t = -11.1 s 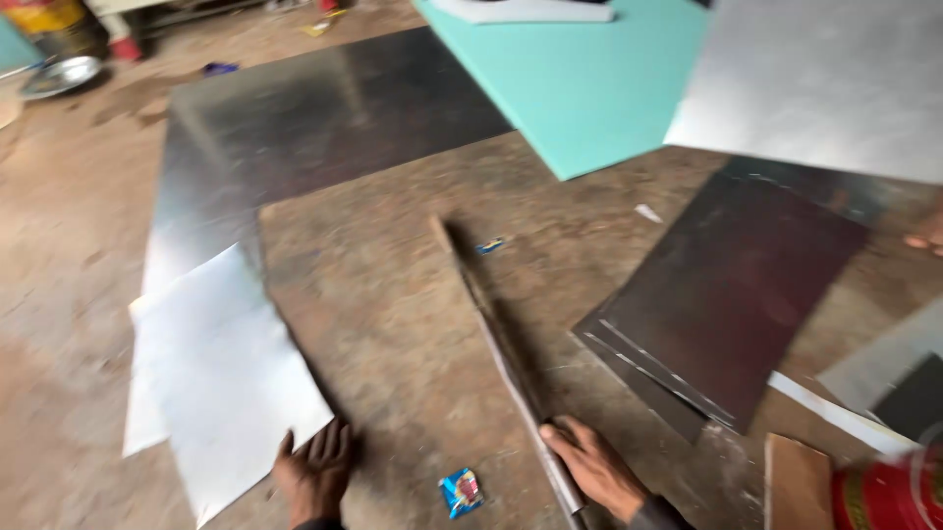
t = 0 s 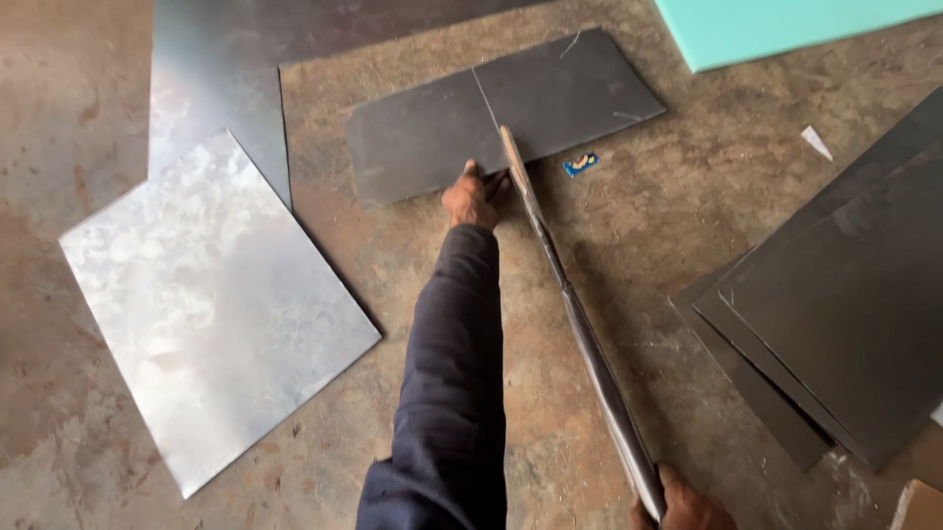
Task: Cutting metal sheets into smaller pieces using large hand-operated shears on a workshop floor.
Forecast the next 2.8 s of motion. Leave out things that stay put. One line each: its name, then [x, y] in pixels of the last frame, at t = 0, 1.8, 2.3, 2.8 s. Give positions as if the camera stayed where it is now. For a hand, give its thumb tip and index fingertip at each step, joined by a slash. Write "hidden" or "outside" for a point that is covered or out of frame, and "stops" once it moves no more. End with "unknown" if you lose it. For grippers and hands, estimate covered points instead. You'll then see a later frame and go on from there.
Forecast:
grey metal sheet piece: [494, 115] [508, 86] [521, 109] [516, 132]
left hand: [473, 165]/[483, 168] [488, 147]/[496, 151] [491, 172]/[498, 169] [485, 181]/[493, 189]

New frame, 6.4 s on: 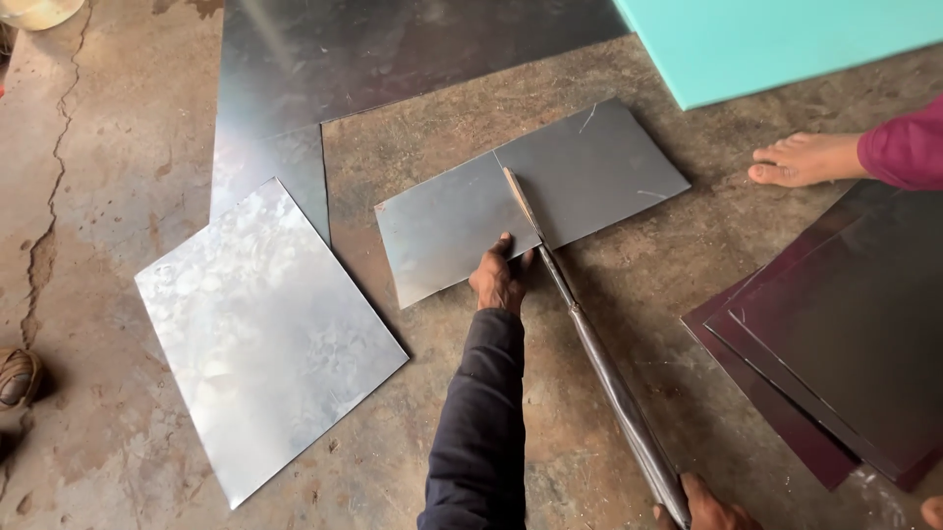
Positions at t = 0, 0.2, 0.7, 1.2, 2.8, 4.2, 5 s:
long metal hand shears: [579, 317] [578, 315] [576, 310] [574, 306] [556, 329] [563, 310] [555, 317]
grey metal sheet piece: [523, 199] [518, 201] [518, 207] [522, 223] [447, 261] [456, 278] [460, 297]
square grey metal piece: hidden hidden hidden hidden [599, 207] [599, 207] [629, 204]
left hand: [504, 237]/[506, 238] [503, 236]/[505, 238] [502, 239]/[508, 243] [510, 259]/[518, 262] [503, 263]/[510, 268] [504, 308]/[514, 310] [488, 323]/[506, 338]

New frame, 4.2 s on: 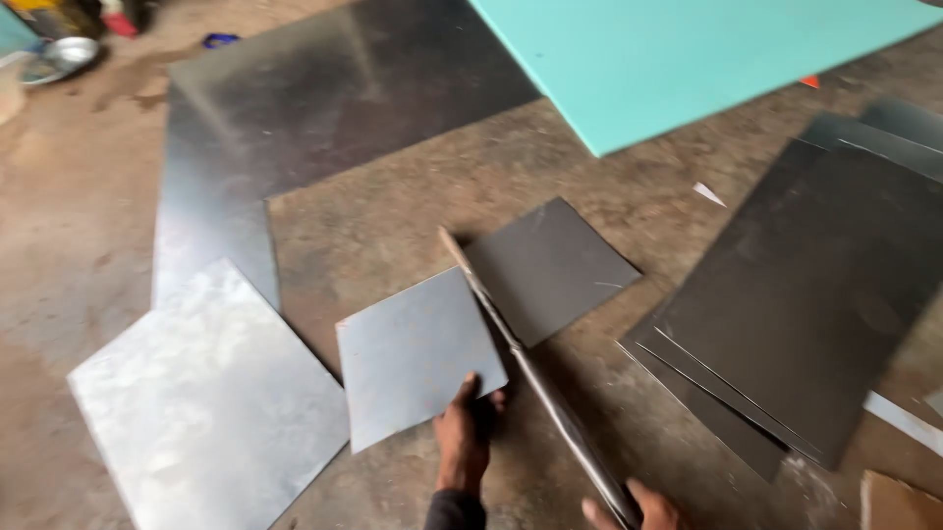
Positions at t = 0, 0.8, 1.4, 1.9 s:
grey metal sheet piece: [418, 353] [426, 371] [411, 370] hidden
square grey metal piece: [551, 269] [569, 263] [888, 204] [910, 300]
left hand: [468, 377]/[479, 377] [456, 393]/[477, 406] [462, 397]/[474, 399] unknown
right hand: [605, 495]/[632, 486] [652, 256]/[660, 258] outside [786, 427]/[737, 414]

